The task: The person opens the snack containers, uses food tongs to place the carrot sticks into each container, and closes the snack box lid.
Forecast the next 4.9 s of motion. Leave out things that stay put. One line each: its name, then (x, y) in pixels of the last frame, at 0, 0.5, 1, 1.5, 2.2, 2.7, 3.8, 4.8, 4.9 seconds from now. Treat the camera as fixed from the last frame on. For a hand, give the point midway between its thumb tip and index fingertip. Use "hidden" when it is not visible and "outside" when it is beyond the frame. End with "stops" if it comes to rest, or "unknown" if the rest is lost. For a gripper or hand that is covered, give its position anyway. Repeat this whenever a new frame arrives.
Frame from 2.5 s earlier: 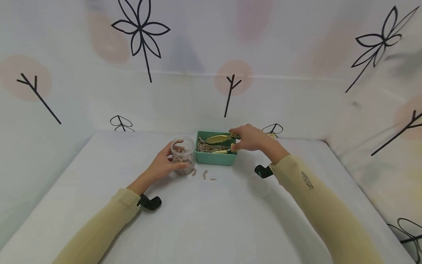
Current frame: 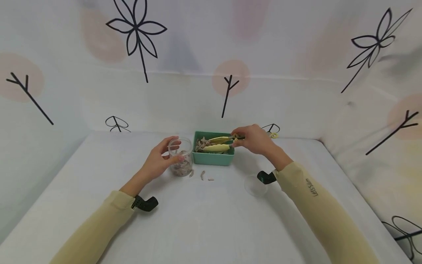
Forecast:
yellow food tongs: (233, 141) (237, 138) (234, 132) (219, 132) (215, 135) (215, 134) (235, 141) (225, 146) (225, 146)
bunch of brownish snack sticks: (203, 144) (207, 139) (202, 133) (184, 134) (179, 141) hidden hidden hidden hidden
right hand: (237, 141) (241, 138) (239, 131) (223, 130) (218, 134) (218, 133) (237, 139) (227, 145) (227, 145)

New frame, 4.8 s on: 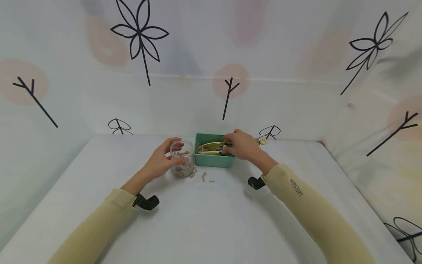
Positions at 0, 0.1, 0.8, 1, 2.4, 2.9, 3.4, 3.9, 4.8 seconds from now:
yellow food tongs: (226, 147) (226, 148) (234, 139) (236, 135) (213, 141) (214, 140) (230, 137) (232, 143) (226, 146)
bunch of brownish snack sticks: (202, 148) (202, 148) (207, 139) (209, 134) (180, 142) hidden hidden hidden hidden
right hand: (228, 147) (228, 147) (238, 139) (241, 135) (216, 141) (217, 139) (234, 135) (236, 142) (228, 145)

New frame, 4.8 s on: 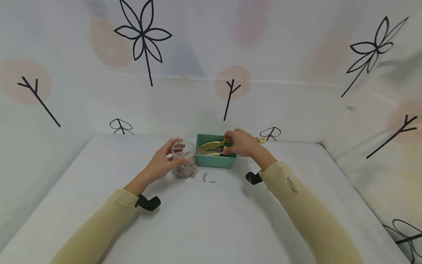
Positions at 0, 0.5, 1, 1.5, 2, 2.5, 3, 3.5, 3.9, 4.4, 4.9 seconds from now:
yellow food tongs: (227, 147) (226, 148) (229, 144) (232, 137) (225, 129) (210, 136) (209, 136) (233, 133) (245, 142) (236, 146) (233, 147)
right hand: (229, 146) (228, 147) (232, 144) (237, 136) (230, 129) (212, 137) (212, 136) (237, 131) (246, 141) (237, 147) (236, 146)

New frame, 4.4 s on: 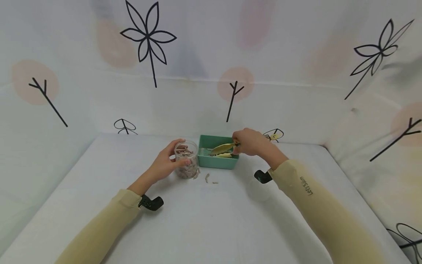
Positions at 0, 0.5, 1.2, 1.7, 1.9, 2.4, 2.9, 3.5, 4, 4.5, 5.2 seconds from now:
yellow food tongs: (238, 147) (235, 148) (235, 135) (220, 139) (218, 142) (216, 144) (249, 147) (287, 167) (295, 170) (295, 176) (299, 180)
right hand: (239, 148) (239, 148) (240, 134) (225, 139) (222, 142) (222, 143) (254, 145) (296, 167) (305, 169) (303, 174) (302, 162)

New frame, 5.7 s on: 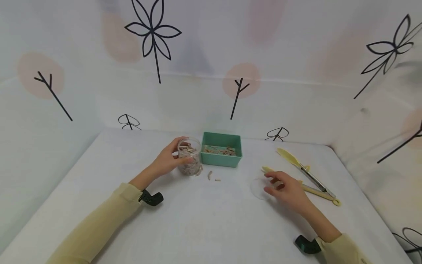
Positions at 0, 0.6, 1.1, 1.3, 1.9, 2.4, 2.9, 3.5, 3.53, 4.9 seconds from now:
clear plastic snack jar: (190, 158) (187, 159) (186, 166) (191, 171) (203, 177) (211, 187) (211, 191) (212, 191) (212, 191) (216, 190)
clear round lid: (262, 188) (262, 189) (263, 187) (260, 185) (241, 182) (224, 186) (220, 189) (222, 189) (222, 189) (226, 190)
left hand: (196, 149) (194, 152) (193, 158) (199, 164) (212, 178) (220, 189) (221, 191) (222, 191) stops
right hand: (272, 183) (265, 189) (266, 185) (264, 182) (244, 177) (230, 184) (227, 187) (229, 189) (229, 189) (231, 182)

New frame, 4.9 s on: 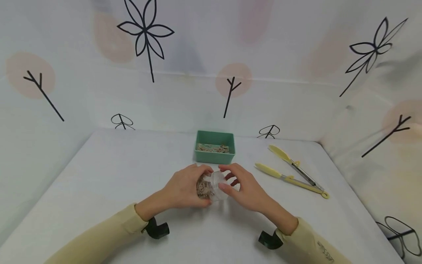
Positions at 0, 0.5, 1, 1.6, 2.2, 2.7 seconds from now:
clear plastic snack jar: (210, 186) (208, 187) (207, 188) (209, 188) (198, 176) (177, 168)
clear round lid: (220, 186) (218, 186) (216, 188) (218, 186) (204, 173) (178, 158)
left hand: (218, 189) (217, 188) (216, 190) (217, 189) (205, 177) (185, 160)
right hand: (224, 178) (223, 187) (223, 184) (221, 181) (228, 176) (241, 181)

